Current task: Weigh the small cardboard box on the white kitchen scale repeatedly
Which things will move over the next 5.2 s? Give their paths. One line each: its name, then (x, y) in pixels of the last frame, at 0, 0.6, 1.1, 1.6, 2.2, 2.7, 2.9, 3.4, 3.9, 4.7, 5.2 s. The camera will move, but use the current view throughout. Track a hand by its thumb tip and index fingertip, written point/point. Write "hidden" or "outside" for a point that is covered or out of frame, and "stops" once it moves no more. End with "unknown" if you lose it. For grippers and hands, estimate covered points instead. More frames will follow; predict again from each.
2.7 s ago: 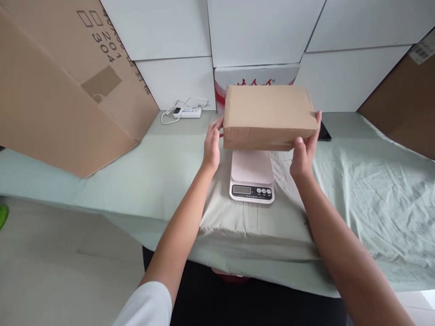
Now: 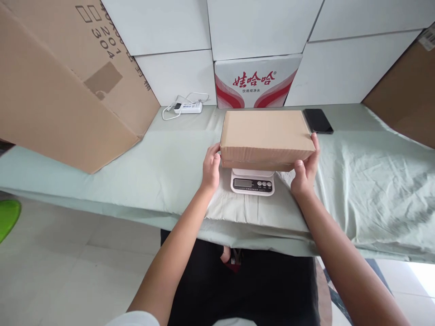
small brown cardboard box: (266, 139) (267, 139) (266, 138) (269, 102) (260, 121) stops
left hand: (217, 151)/(225, 143) (217, 151)/(226, 144) (218, 152)/(226, 144) (219, 117)/(230, 111) (224, 124)/(232, 123) (223, 124)/(232, 123) (221, 124)/(232, 122) (221, 123)/(232, 122) (221, 124)/(232, 121) (220, 124)/(229, 121) (222, 125)/(232, 123)
right hand: (294, 164)/(309, 134) (295, 164)/(311, 134) (296, 163)/(309, 132) (298, 122)/(313, 91) (282, 129)/(292, 111) (284, 125)/(287, 112) (282, 126)/(283, 115) (280, 127)/(281, 116) (279, 127)/(281, 118) stops

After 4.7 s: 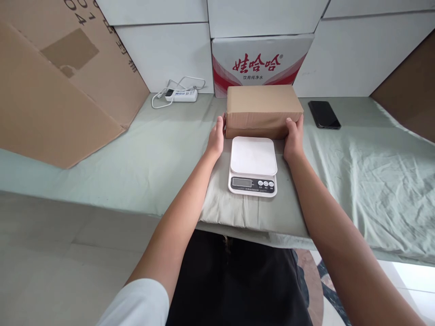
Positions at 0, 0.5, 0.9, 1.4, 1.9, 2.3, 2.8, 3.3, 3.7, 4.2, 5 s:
small brown cardboard box: (264, 110) (263, 111) (268, 100) (279, 126) (270, 135) (270, 134) (270, 136) (270, 136) (270, 136) (270, 136) (266, 104)
left hand: (218, 114)/(228, 112) (220, 115)/(231, 114) (216, 113)/(228, 107) (211, 146)/(225, 136) (205, 148)/(219, 144) (204, 147)/(220, 142) (191, 144)/(204, 134) (194, 142)/(206, 133) (199, 143)/(210, 137) (214, 150)/(219, 134) (226, 112)/(230, 103)
right hand: (286, 120)/(286, 112) (284, 122)/(286, 112) (291, 120)/(299, 98) (305, 159)/(338, 117) (293, 166)/(322, 131) (294, 167)/(322, 130) (327, 159)/(344, 130) (322, 157)/(328, 131) (322, 158)/(327, 131) (320, 163)/(330, 131) (289, 128)/(306, 99)

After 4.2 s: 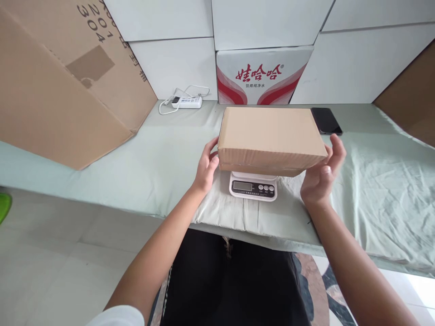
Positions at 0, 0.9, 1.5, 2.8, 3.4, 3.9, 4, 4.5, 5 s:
small brown cardboard box: (271, 141) (267, 111) (266, 120) (266, 119) (265, 119) (265, 119) (267, 114) (270, 133) (269, 141)
left hand: (216, 154)/(221, 140) (228, 119)/(232, 110) (234, 123)/(236, 118) (225, 120)/(229, 120) (222, 120)/(226, 119) (228, 120)/(232, 119) (228, 118)/(233, 117) (214, 152)/(226, 147) (215, 157)/(227, 152)
right hand: (319, 169)/(329, 137) (289, 134)/(305, 106) (283, 131)/(298, 109) (301, 127)/(303, 111) unknown

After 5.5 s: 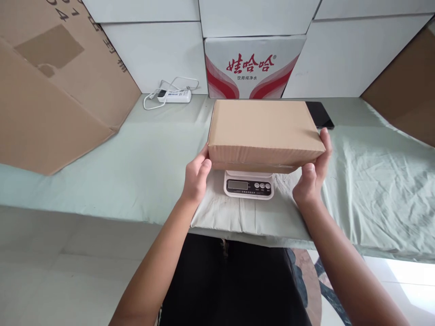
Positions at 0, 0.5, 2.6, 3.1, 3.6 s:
small brown cardboard box: (264, 136) (270, 96) (258, 114) (270, 96) (267, 132)
left hand: (208, 158)/(217, 142) (213, 108)/(226, 105) (217, 118)/(226, 118) (205, 128)/(220, 116) (206, 157)/(219, 140)
right hand: (304, 174)/(320, 133) (307, 118)/(317, 84) unknown

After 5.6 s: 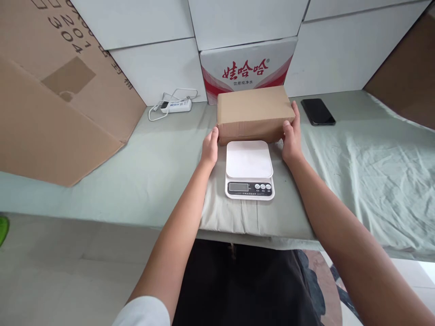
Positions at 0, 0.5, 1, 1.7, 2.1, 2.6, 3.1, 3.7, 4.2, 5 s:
small brown cardboard box: (255, 115) (255, 117) (254, 117) (262, 126) (263, 139) (262, 139) (268, 87) (256, 116) stops
left hand: (214, 125)/(225, 124) (214, 124)/(226, 125) (213, 123)/(224, 126) (212, 156)/(221, 151) (215, 161)/(221, 151) (213, 163)/(213, 143) (199, 119)/(217, 111) (212, 124)/(225, 122) stops
right hand: (283, 123)/(283, 102) (280, 122)/(284, 104) (280, 124)/(279, 110) (295, 168)/(318, 118) (289, 175)/(312, 129) (297, 170)/(318, 129) (314, 119)/(327, 68) (282, 123)/(289, 100) (279, 124)/(287, 102) (278, 123)/(282, 107)

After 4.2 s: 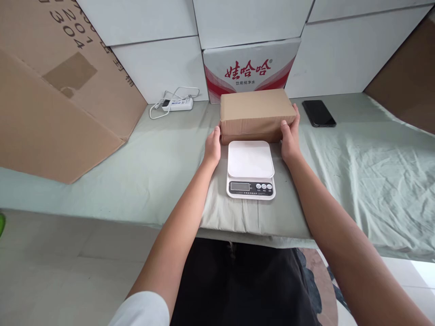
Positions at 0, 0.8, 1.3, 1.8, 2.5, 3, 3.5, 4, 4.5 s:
small brown cardboard box: (257, 117) (257, 116) (257, 113) (269, 119) (265, 139) (267, 140) (281, 94) (258, 110) (257, 117)
right hand: (281, 124)/(289, 103) (280, 124)/(284, 107) (285, 123)/(296, 97) (306, 146)/(329, 100) (297, 165)/(320, 128) (304, 165)/(319, 129) (341, 135)/(366, 71) (288, 119)/(293, 94) (283, 121)/(289, 103)

